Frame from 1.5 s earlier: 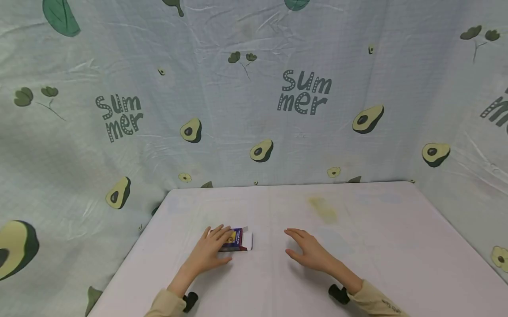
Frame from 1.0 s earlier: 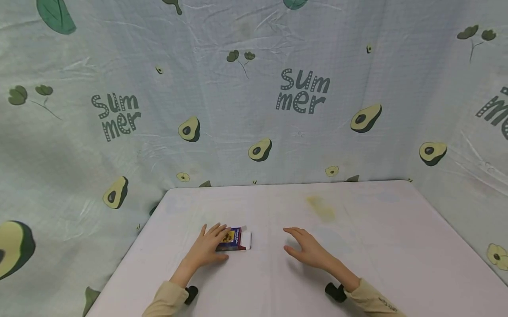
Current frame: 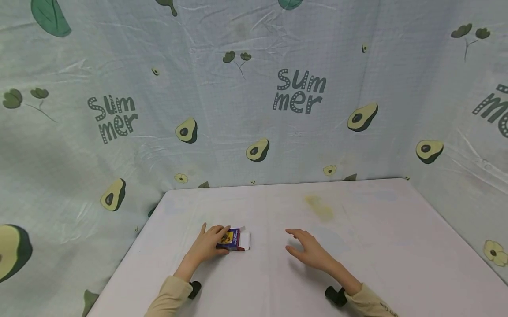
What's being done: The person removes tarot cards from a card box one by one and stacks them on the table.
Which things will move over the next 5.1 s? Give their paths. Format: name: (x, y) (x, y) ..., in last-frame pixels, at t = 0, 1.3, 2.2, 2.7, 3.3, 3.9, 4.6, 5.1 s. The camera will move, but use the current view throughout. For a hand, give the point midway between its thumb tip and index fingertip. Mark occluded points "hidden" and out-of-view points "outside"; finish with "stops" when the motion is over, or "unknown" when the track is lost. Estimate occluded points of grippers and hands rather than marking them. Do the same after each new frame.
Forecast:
purple tarot card box: (228, 240) (234, 247) (244, 256) (251, 254) (257, 255) (262, 253) stops
left hand: (226, 239) (233, 247) (243, 257) (251, 256) (257, 256) (262, 254) stops
right hand: (283, 239) (285, 240) (283, 239) (279, 240) (276, 244) (274, 246) (273, 248) (273, 250)

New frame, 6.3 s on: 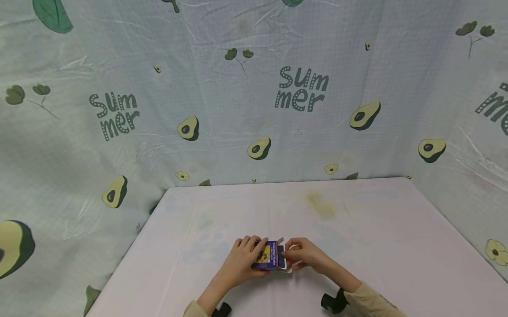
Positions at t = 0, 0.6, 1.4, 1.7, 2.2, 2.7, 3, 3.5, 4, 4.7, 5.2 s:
purple tarot card box: (265, 254) (264, 256) (258, 255) (256, 253) (252, 252) (252, 253) (252, 253) (255, 253) stops
blue-backed tarot card: (281, 256) (283, 257) (286, 255) (288, 253) (292, 241) (296, 234) (299, 233) (305, 229) (305, 232) (308, 230) (303, 233)
left hand: (266, 256) (264, 257) (258, 256) (255, 255) stops
right hand: (279, 252) (283, 252) (294, 250) (301, 248) (306, 243) (309, 238) (311, 237) (312, 240) (313, 241) (311, 244) (310, 247)

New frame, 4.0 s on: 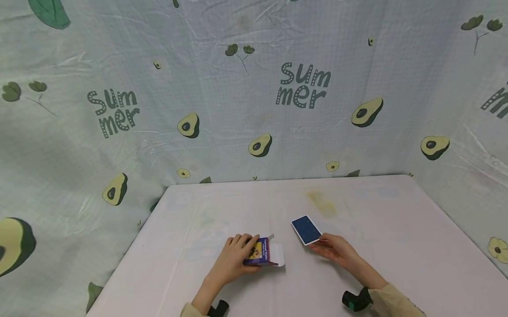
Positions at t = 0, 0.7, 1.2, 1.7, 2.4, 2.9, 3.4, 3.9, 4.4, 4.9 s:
purple tarot card box: (258, 251) (259, 251) (258, 251) (258, 251) (260, 251) (259, 250) (264, 244) (273, 237) (279, 244) (282, 248)
left hand: (257, 251) (258, 252) (257, 252) (258, 252) (259, 252) (259, 252) (263, 245) (273, 239) (278, 245) (283, 250)
right hand: (314, 239) (312, 242) (311, 245) (313, 244) (316, 243) (314, 240) (306, 238) (303, 230) (299, 231) (294, 244)

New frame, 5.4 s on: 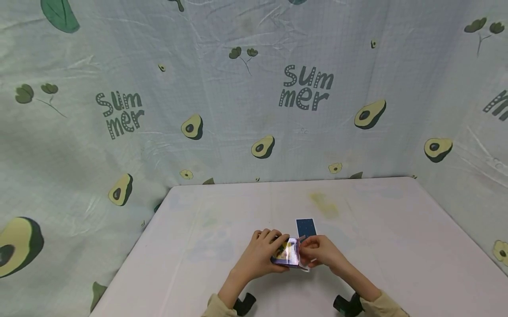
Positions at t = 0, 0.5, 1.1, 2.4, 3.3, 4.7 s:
purple tarot card box: (286, 252) (285, 251) (284, 250) (280, 248) (278, 245) (274, 243)
right hand: (295, 249) (295, 249) (297, 247) (300, 241) (305, 236) (309, 235)

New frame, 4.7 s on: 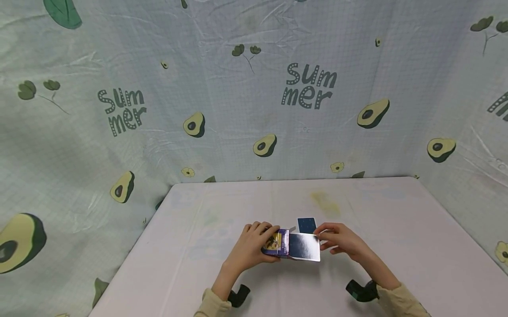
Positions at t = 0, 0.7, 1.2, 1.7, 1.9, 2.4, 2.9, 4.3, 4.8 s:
purple tarot card box: (275, 242) (275, 242) (273, 239) (272, 238) (273, 239) (271, 237) (267, 234) (263, 230) (263, 231)
blue-backed tarot card: (304, 247) (304, 246) (303, 244) (303, 243) (303, 243) (303, 242) (303, 236) (313, 217) (315, 220)
left hand: (277, 244) (276, 243) (274, 240) (273, 239) (273, 239) (271, 239) (267, 235) (262, 231) (262, 231)
right hand: (311, 235) (312, 234) (314, 233) (315, 232) (314, 232) (316, 232) (318, 228) (324, 228) (322, 231)

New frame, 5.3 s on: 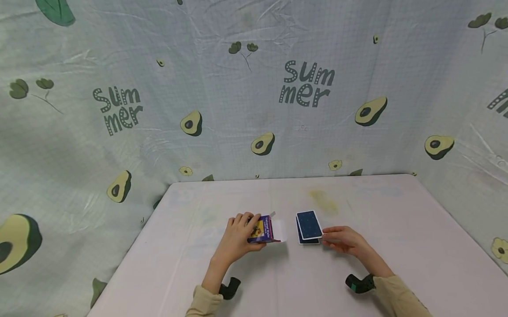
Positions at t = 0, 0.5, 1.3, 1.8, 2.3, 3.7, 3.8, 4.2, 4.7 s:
purple tarot card box: (261, 229) (261, 229) (261, 236) (257, 237) (254, 234) (265, 243) (266, 243) (269, 245) (273, 246)
left hand: (260, 230) (260, 230) (261, 237) (257, 239) (254, 236) (265, 245) (266, 245) (269, 246) (273, 247)
right hand: (317, 234) (317, 236) (316, 241) (317, 240) (318, 239) (299, 241) (298, 241) (294, 240) (288, 244)

